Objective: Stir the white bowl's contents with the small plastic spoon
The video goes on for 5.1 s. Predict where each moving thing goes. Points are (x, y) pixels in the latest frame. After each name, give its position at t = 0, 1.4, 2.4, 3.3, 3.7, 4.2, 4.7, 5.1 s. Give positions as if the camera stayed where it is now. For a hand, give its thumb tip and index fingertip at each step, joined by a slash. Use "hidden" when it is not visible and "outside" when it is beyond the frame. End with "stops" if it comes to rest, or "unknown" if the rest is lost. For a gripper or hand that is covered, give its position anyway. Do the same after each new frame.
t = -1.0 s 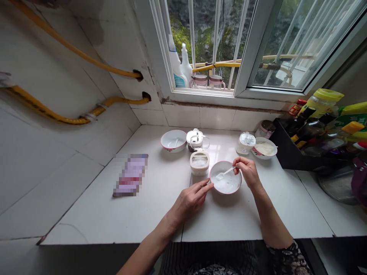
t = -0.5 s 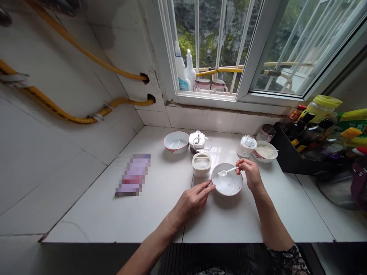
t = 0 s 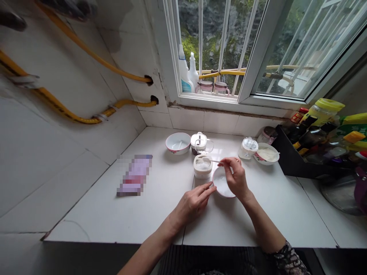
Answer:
small white plastic spoon: (212, 161) (229, 183) (229, 169) (230, 178) (230, 177) (227, 169) (213, 161) (234, 177)
right hand: (224, 163)/(220, 164) (235, 175)/(232, 180) (239, 164)/(237, 166) (237, 171)/(234, 177) (238, 171)/(235, 173) (238, 165)/(236, 166) (226, 166)/(220, 167) (241, 171)/(238, 175)

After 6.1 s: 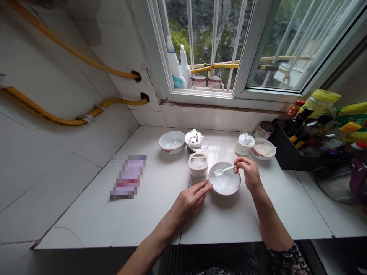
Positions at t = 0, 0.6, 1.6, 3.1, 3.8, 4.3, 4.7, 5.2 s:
small white plastic spoon: (225, 170) (218, 161) (224, 172) (222, 175) (221, 175) (225, 171) (225, 171) (224, 166)
right hand: (237, 164)/(235, 165) (231, 164)/(226, 166) (236, 166)/(233, 167) (232, 169)/(229, 172) (230, 170)/(227, 174) (236, 165)/(234, 166) (236, 164)/(235, 165) (235, 161)/(234, 162)

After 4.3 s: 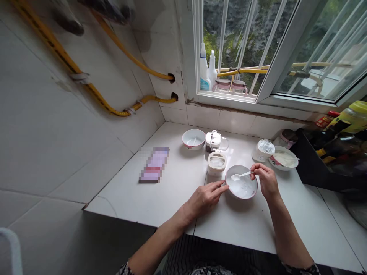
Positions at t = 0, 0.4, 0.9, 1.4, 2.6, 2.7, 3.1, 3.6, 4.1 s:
small white plastic spoon: (242, 175) (242, 174) (241, 170) (228, 161) (240, 176) (241, 175) (236, 162) (239, 166) (244, 181)
right hand: (254, 170)/(251, 171) (254, 170)/(252, 171) (254, 167)/(252, 167) (243, 167)/(237, 168) (253, 171)/(249, 172) (254, 170)/(250, 171) (250, 162)/(246, 162) (253, 166)/(248, 167) (250, 175)/(247, 180)

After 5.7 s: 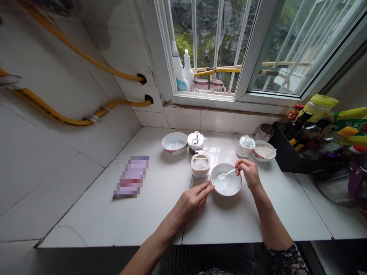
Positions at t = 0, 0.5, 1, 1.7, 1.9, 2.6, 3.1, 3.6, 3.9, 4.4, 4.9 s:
small white plastic spoon: (228, 173) (217, 159) (221, 159) (224, 176) (226, 174) (218, 160) (223, 165) (228, 179) (229, 175) (223, 164) (219, 160)
right hand: (239, 167)/(236, 168) (230, 158)/(227, 159) (236, 159)/(232, 159) (234, 171)/(230, 174) (237, 169)/(233, 171) (231, 159)/(228, 159) (238, 163)/(233, 165) (233, 172)/(231, 178) (239, 168)/(236, 171) (237, 160)/(234, 161) (232, 163)/(227, 163)

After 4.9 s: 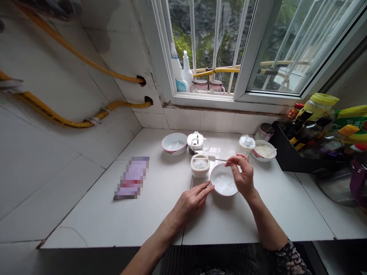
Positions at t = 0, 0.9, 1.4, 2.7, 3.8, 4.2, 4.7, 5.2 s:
small white plastic spoon: (218, 160) (226, 172) (212, 160) (229, 176) (224, 168) (208, 163) (227, 175) (225, 175)
right hand: (232, 163)/(226, 163) (239, 166)/(235, 168) (225, 161)/(221, 162) (237, 170)/(234, 174) (237, 163)/(234, 164) (222, 167)/(216, 169) (236, 168)/(232, 173) (236, 169)/(232, 172)

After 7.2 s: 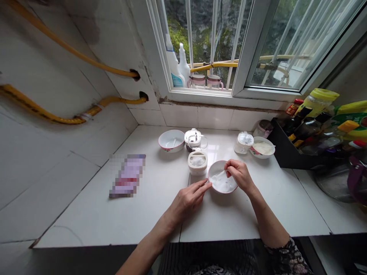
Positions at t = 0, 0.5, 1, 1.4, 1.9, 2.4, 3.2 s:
small white plastic spoon: (220, 174) (223, 170) (211, 156) (203, 161) (202, 162) (216, 159) (228, 174)
right hand: (229, 169)/(226, 172) (235, 164)/(232, 166) (225, 156)/(221, 157) (216, 163)/(206, 165) (216, 164)/(205, 168) (229, 157)/(225, 160) (235, 166)/(232, 170)

